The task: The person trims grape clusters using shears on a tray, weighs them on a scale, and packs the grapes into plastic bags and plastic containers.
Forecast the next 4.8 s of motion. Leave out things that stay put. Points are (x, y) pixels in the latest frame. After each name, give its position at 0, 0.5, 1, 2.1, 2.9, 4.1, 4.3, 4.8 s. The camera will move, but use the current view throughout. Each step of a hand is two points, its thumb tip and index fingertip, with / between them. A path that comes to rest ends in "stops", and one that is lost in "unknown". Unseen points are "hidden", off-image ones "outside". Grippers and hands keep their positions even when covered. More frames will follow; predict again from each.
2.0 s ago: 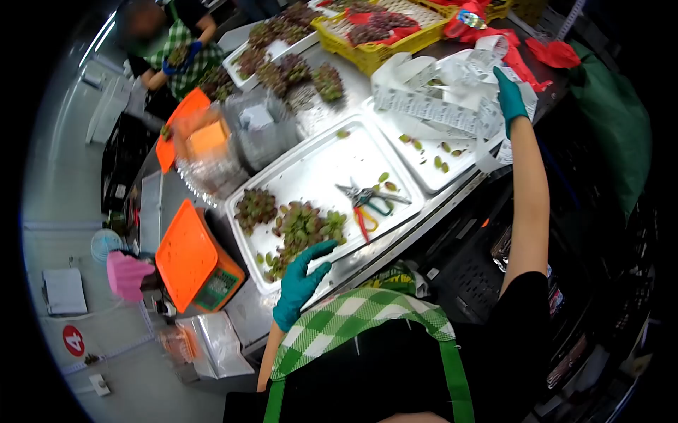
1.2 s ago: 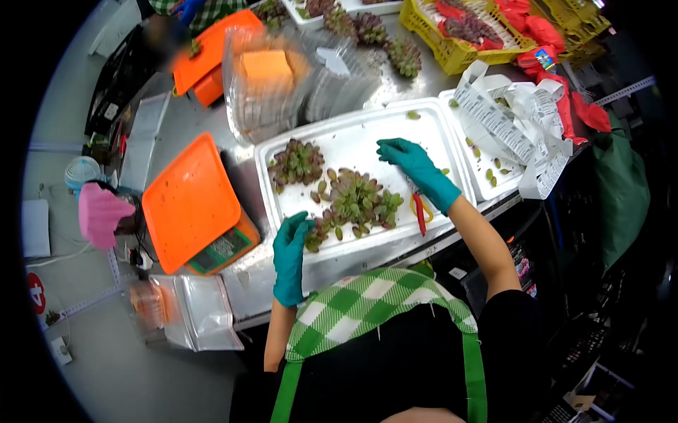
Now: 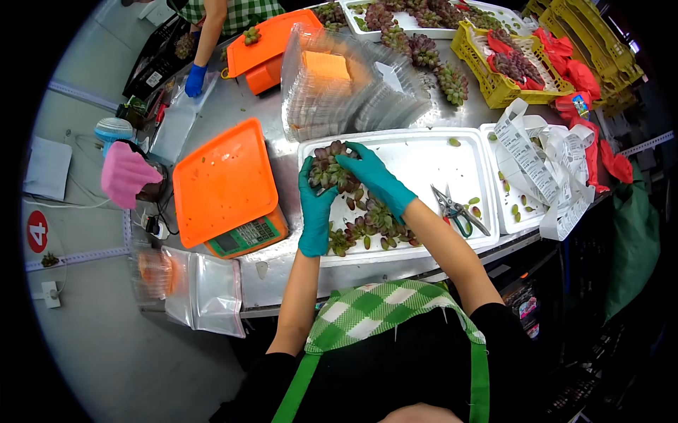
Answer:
large dark purple grape cluster: (332, 169) (344, 209) (339, 230) (360, 223) (368, 215) (208, 190) stops
left hand: (339, 188)/(314, 158) (305, 219)/(337, 182) (376, 233)/(367, 197) (325, 218)/(361, 205) (310, 240)/(332, 207) (178, 195)/(182, 182) (171, 202)/(176, 189) (210, 253)/(221, 250)
right hand: (340, 157)/(344, 146) (384, 201)/(362, 194) (371, 252)/(372, 232) (375, 215)/(383, 213) (400, 195)/(369, 194) (200, 168)/(205, 170) (217, 164)/(223, 166) (393, 171)/(378, 164)

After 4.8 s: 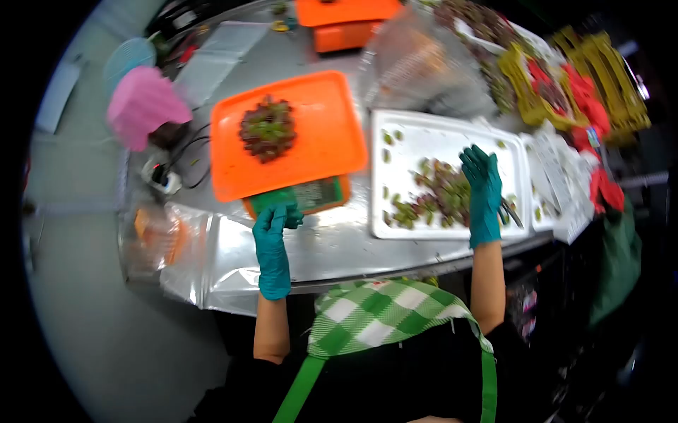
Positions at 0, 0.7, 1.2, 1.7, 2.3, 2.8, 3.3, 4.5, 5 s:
medium green-purple grape cluster: (451, 190) (451, 190) (451, 190) (451, 190) (451, 190) (451, 190) (451, 190) (451, 186) (470, 171)
small green grape cluster: (469, 214) (469, 214) (469, 214) (469, 214) (475, 213) (439, 210) (459, 221) stops
left hand: (279, 207)/(289, 204) (337, 224)/(344, 222) (370, 228)/(375, 224) (364, 226)/(369, 223) (367, 229)/(370, 225) (417, 216)/(420, 204) (395, 228)/(400, 222) (386, 227)/(393, 225) (383, 226)/(391, 223)
right hand: (493, 154)/(472, 146) (454, 195)/(462, 198) (461, 196)/(463, 192) (485, 205)/(491, 198) (486, 210)/(488, 209) (450, 207)/(449, 198) (471, 210)/(474, 206) (461, 196)/(463, 195) (482, 173)/(477, 171)

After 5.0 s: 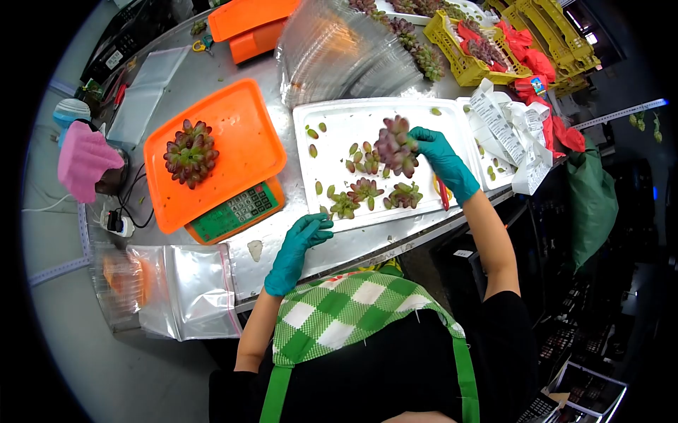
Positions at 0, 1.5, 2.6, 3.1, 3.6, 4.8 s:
medium green-purple grape cluster: (397, 146) (235, 142) (243, 138) stops
small green grape cluster: (404, 196) (404, 196) (404, 196) (404, 196) (404, 196) (394, 170)
right hand: (409, 145)/(404, 144) (236, 133)/(240, 126) (278, 121)/(288, 116) (285, 124)/(291, 122) (371, 140)/(375, 140) (404, 170)/(406, 165)

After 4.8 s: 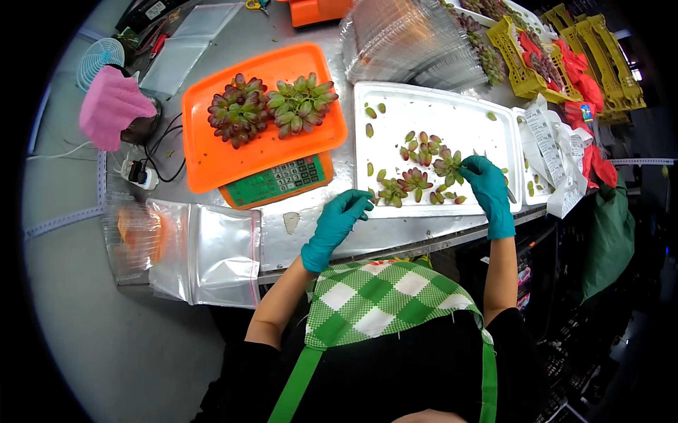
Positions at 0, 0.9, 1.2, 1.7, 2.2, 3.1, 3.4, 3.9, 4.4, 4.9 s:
medium green-purple grape cluster: (302, 105) (306, 104) (314, 111) (350, 210) (328, 230) stops
small green grape cluster: (449, 167) (437, 157) (435, 156) (448, 126) (305, 108) (287, 117) stops
small reddish-green grape sprig: (415, 182) (415, 182) (415, 182) (415, 182) (415, 182) (415, 182) (415, 182) (412, 179) (420, 174) (366, 124)
left hand: (362, 197)/(368, 192) (288, 94)/(292, 90) (298, 108)/(303, 100) (331, 217)/(338, 208) (320, 238)/(318, 230) stops
right hand: (462, 170)/(463, 166) (448, 159)/(451, 156) (446, 157)/(450, 153) (457, 127)/(460, 120) (316, 104)/(316, 93) (424, 146)/(422, 135) (435, 181)/(436, 174) (415, 185)/(418, 163) (425, 164)/(410, 165) (368, 124)/(357, 117)

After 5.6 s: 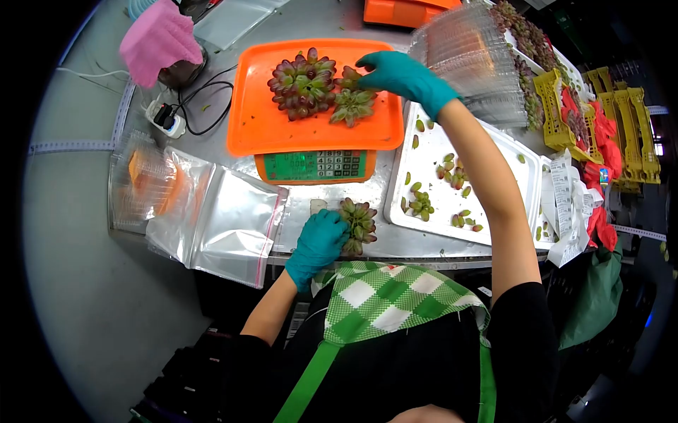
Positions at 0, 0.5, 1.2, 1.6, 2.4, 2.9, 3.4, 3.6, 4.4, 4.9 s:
small green grape cluster: (353, 106) (353, 106) (353, 106) (353, 106) (353, 106) (347, 106) (375, 177) (400, 217) (446, 206) (453, 205)
small reddish-green grape sprig: (354, 81) (357, 82) (357, 82) (356, 77) (453, 206) stops
red-handled shears: (503, 215) (503, 215) (503, 215) (503, 215) (503, 215) (503, 215) (503, 215) (503, 215) (510, 220) (480, 233)
left hand: (347, 235)/(346, 229) (346, 236)/(346, 231) (348, 236)/(349, 230) (346, 238)/(351, 226) (351, 235)/(350, 226) (348, 231)/(347, 226) (372, 196)/(380, 186) (394, 183)/(417, 191) (453, 183)/(465, 187) (463, 182)/(472, 185)
right hand: (360, 82)/(362, 64) (398, 78)/(399, 73) (367, 84)/(373, 68) (353, 86)/(361, 77) (449, 207)/(457, 205) (346, 106)/(357, 95) (386, 170)/(389, 161) (426, 219)/(427, 199) (506, 236)/(518, 221) (486, 252)/(490, 234)

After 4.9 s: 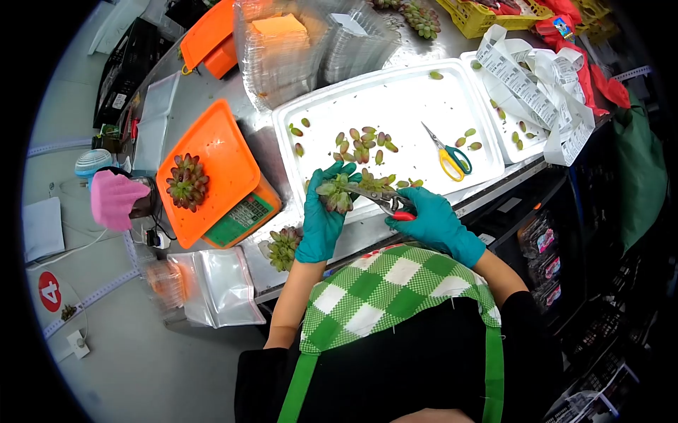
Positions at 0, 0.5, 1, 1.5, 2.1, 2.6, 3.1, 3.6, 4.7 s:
small green grape cluster: (338, 192) (341, 191) (327, 114) stops
red-handled shears: (388, 202) (390, 196) (415, 184) (425, 176) (412, 159) (308, 253) (310, 247) (316, 244) (309, 239)
left hand: (316, 174)/(339, 164) (321, 171)/(341, 161) (315, 95)/(326, 97) (312, 103)/(308, 102) (267, 257)/(257, 250) (278, 261)/(267, 250) (286, 257)/(274, 250) stops
right hand: (389, 225)/(401, 196) (392, 214)/(405, 197) (417, 203)/(431, 182) (423, 194)/(440, 172) (408, 177)/(422, 148) (306, 271)/(323, 253) (303, 265)/(328, 250) (317, 260)/(334, 241) (320, 240)/(322, 229)

